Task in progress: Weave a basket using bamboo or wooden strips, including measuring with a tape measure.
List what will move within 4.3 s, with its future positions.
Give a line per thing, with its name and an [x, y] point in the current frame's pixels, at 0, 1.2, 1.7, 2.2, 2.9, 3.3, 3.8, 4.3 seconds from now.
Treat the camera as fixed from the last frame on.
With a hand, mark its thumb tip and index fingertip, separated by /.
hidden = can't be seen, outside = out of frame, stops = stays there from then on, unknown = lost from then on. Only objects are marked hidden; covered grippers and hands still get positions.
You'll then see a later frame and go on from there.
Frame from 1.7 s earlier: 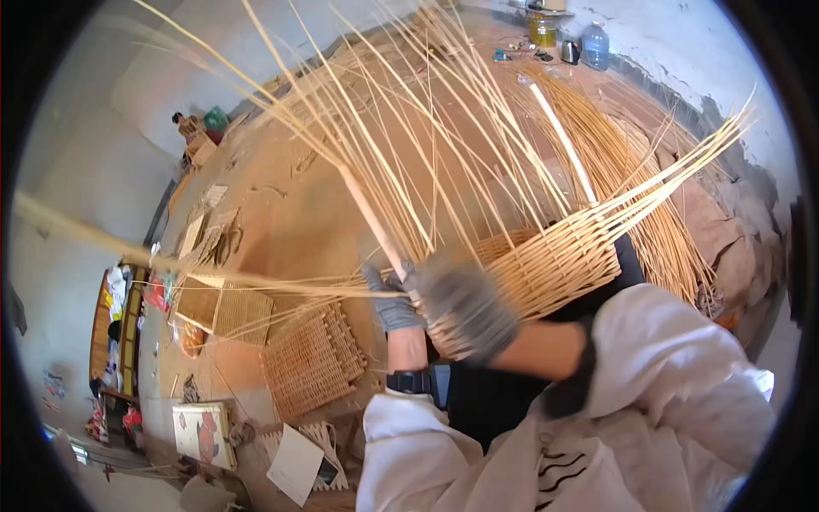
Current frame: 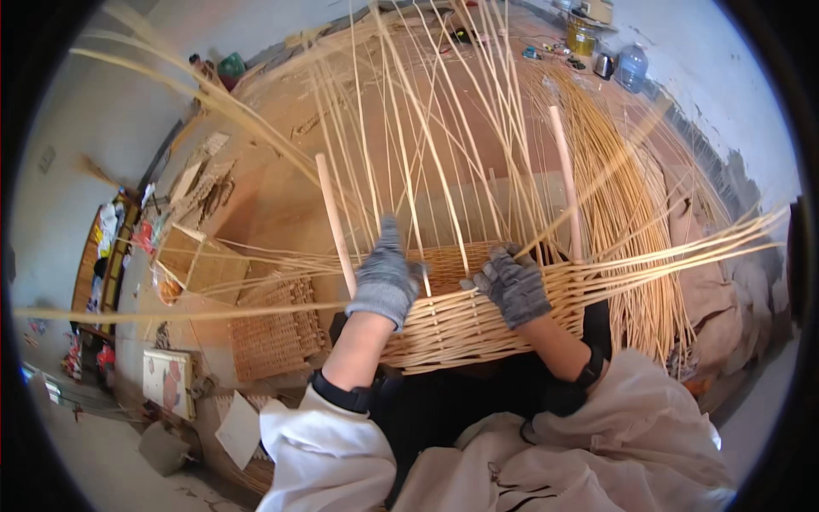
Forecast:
unfinished wicker basket: [461, 307] [458, 318] [451, 321] [425, 330] [436, 329] [478, 327] [446, 330] [452, 320]
long wicker strip: [582, 198] [642, 223] [658, 267] hidden hidden hidden hidden hidden
long wicker strip: [218, 314] [218, 314] [218, 314] [218, 314] [218, 314] [444, 195] [604, 226] [428, 234]
left hand: [410, 270]/[398, 265] [527, 315]/[509, 260] [548, 309]/[517, 272] [393, 328]/[376, 318] [393, 339]/[376, 325] [402, 343]/[377, 327] [417, 311]/[407, 305] [411, 293]/[401, 307]
right hand: [493, 255]/[491, 253] [574, 241]/[580, 244] [587, 206]/[585, 199] [395, 228]/[398, 222] [481, 267]/[484, 291] [462, 294]/[457, 303] [461, 296]/[467, 290] [412, 189]/[416, 161]

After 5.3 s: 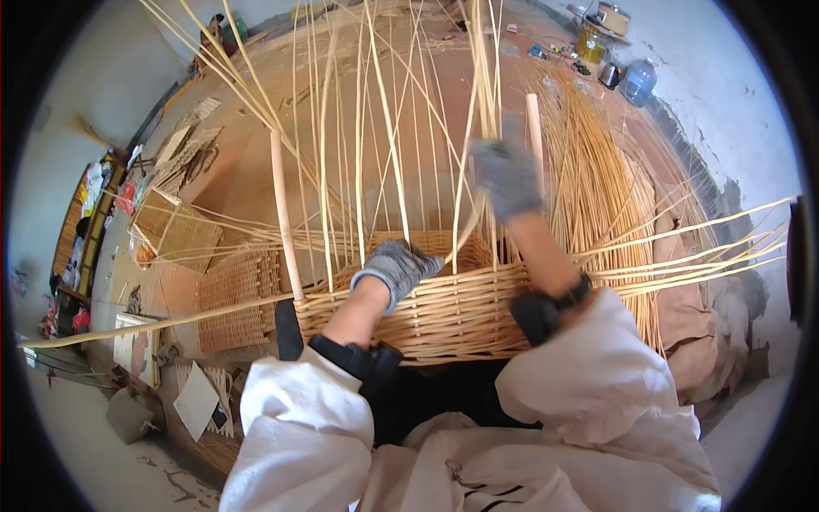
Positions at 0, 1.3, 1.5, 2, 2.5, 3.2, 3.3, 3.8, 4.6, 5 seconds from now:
unfinished wicker basket: [435, 301] [413, 310] [424, 304] [373, 317] [389, 312] [425, 308] [420, 308] [459, 300] [459, 291] [440, 301]
long wicker strip: [480, 198] [647, 288] hidden hidden hidden hidden hidden hidden hidden hidden
long wicker strip: [166, 323] [166, 323] [161, 310] [542, 241] [576, 203] [438, 219] [415, 215] [629, 234] [661, 174] [620, 252]
left hand: [442, 257]/[420, 267] [356, 307]/[345, 286] [290, 241]/[320, 246] [339, 300]/[330, 286] [345, 291]/[335, 288] [411, 282]/[391, 277] [408, 264]/[390, 266] [460, 211]/[415, 182] [489, 237]/[440, 231] [502, 310]/[482, 260]
right hand: [477, 155]/[482, 135] [538, 275]/[559, 243] [233, 335]/[239, 299] [404, 267]/[404, 275] [475, 242]/[471, 242] [434, 186]/[430, 164] [406, 152]/[410, 113] [541, 235]/[545, 226] [610, 220]/[604, 203] [548, 283]/[559, 264]

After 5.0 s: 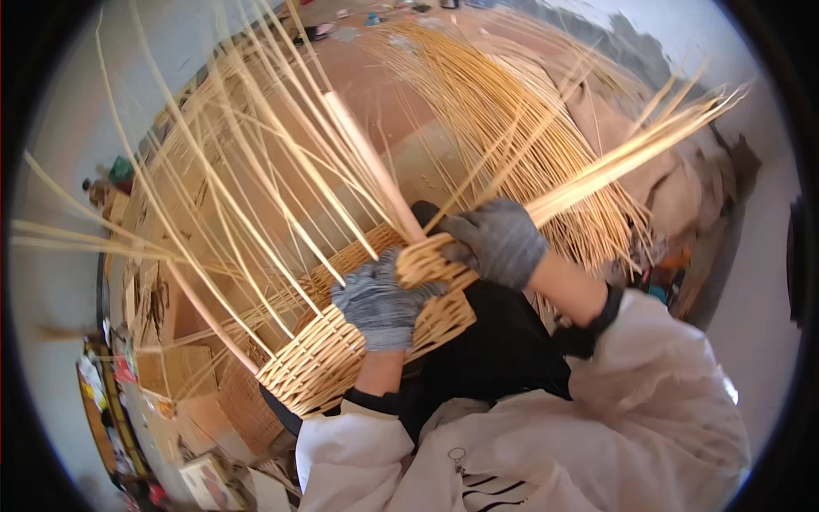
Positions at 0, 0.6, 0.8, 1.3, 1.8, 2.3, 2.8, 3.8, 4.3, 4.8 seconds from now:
unfinished wicker basket: [352, 326] [329, 331] [381, 308] [342, 343] [342, 343] [342, 343] [320, 347] [369, 321] [369, 313] [373, 310]
blue and white tape measure: hidden [580, 363] [574, 357] [532, 313] [328, 313] [332, 329] [318, 284] [414, 59] [400, 71] [410, 67]
left hand: [438, 285]/[391, 254] [287, 336]/[261, 328] [364, 340]/[320, 318] [472, 359]/[472, 337] [313, 359]/[289, 342] [307, 335]/[305, 331] [223, 311]/[206, 297] [190, 268]/[200, 272] [173, 275]/[193, 267] [172, 271]/[180, 265]
right hand: [456, 239]/[457, 213] [578, 360]/[586, 357] [574, 361]/[585, 355] [525, 324]/[516, 300] [306, 284]/[308, 296] [306, 336]/[290, 285] [316, 310]/[293, 278] [416, 65]/[426, 65] [400, 76]/[413, 74] [412, 70]/[412, 69]

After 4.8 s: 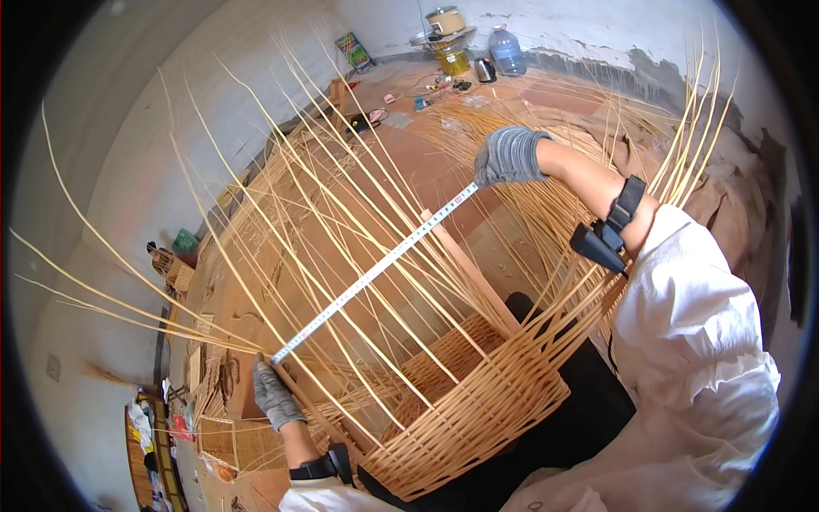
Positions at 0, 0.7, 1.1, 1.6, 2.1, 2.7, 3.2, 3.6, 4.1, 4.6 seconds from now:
unfinished wicker basket: [461, 403] [462, 404] [457, 409] [458, 410] [458, 410] [429, 355] [396, 389] [437, 406] [425, 283] [426, 278]
blue and white tape measure: [486, 177] [477, 182] [471, 181] [673, 345] hidden hidden hidden hidden hidden hidden
left hand: [260, 361]/[267, 355] [261, 355]/[273, 357] [260, 357]/[274, 356] [315, 346]/[307, 334] [298, 421]/[304, 417] [303, 403]/[332, 422] outside [249, 487]/[280, 472] [338, 369]/[359, 350] [310, 394]/[327, 370]
right hand: [489, 180]/[487, 177] [478, 182]/[486, 177] [472, 184]/[484, 176] [675, 354]/[664, 356] [617, 344]/[612, 336] [434, 195]/[462, 191] [602, 260]/[593, 239] [569, 183]/[552, 191] [558, 274]/[539, 274] [576, 271]/[558, 263]

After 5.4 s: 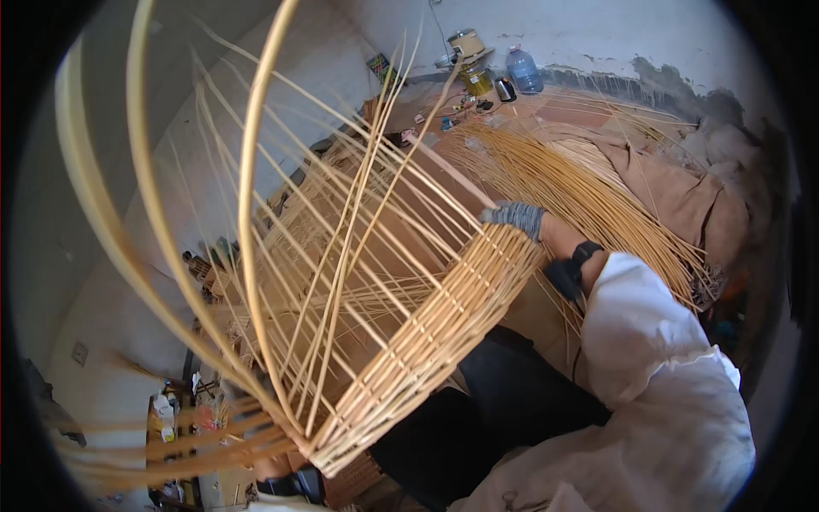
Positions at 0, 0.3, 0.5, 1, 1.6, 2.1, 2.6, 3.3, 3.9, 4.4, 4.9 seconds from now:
unfinished wicker basket: [409, 339] [424, 357] [448, 323] [471, 340] [468, 341] [474, 338] [480, 378] [475, 378] [496, 369] [506, 344] [475, 381]
blue and white tape measure: hidden hidden hidden hidden hidden hidden hidden hidden hidden [659, 400] [669, 336]
left hand: [234, 334]/[248, 324] [252, 382]/[265, 372] [268, 396]/[282, 385] [305, 431]/[317, 416] [334, 441]/[345, 426] [334, 446]/[343, 433] [328, 451]/[338, 440] [496, 396]/[466, 357] [451, 283]/[451, 272] [508, 382]/[489, 331] [552, 398]/[549, 375]
right hand: [484, 218]/[479, 215] [472, 273]/[473, 260] [540, 252]/[533, 239] [515, 205]/[518, 212] [505, 193]/[508, 209] [511, 188]/[517, 188] [546, 257]/[548, 270] [522, 376]/[482, 345] [499, 297]/[496, 284] [682, 363]/[686, 361] [665, 340]/[661, 340]

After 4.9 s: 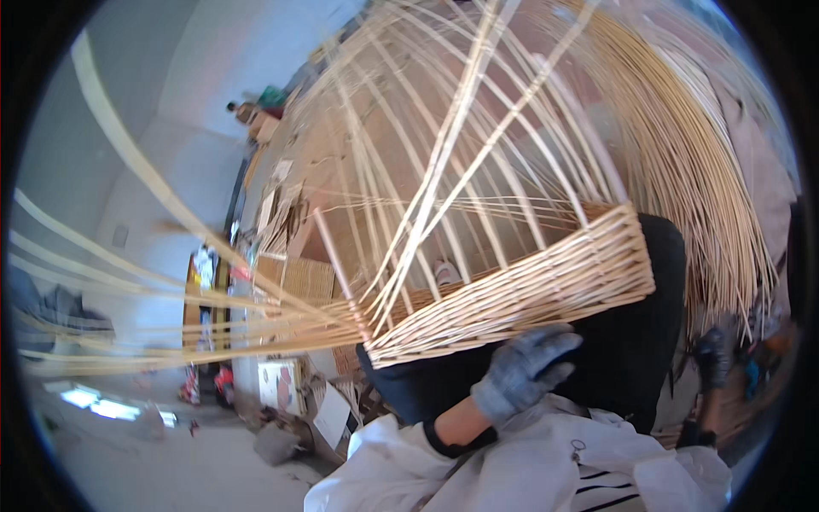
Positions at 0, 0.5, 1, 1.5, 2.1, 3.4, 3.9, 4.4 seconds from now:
unfinished wicker basket: [499, 292] [499, 292] [499, 292] [466, 305] [510, 276] [517, 285] [519, 287] [449, 317]
blue and white tape measure: [708, 348] [510, 336] [394, 165] [421, 115] [629, 50] [619, 59] [631, 52] [752, 289]
left hand: [568, 365]/[578, 337] [389, 339]/[396, 337] [327, 248]/[328, 241] [330, 213]/[339, 215] [320, 215]/[331, 218] [341, 227]/[334, 217] [354, 220]/[343, 205] [344, 398]/[346, 387]
right hand: [702, 344]/[699, 341] [529, 327]/[532, 321] [398, 162]/[407, 156] [424, 121]/[426, 119] [592, 56]/[593, 56] [593, 63]/[592, 60] [619, 56]/[618, 56] [753, 261]/[754, 269]

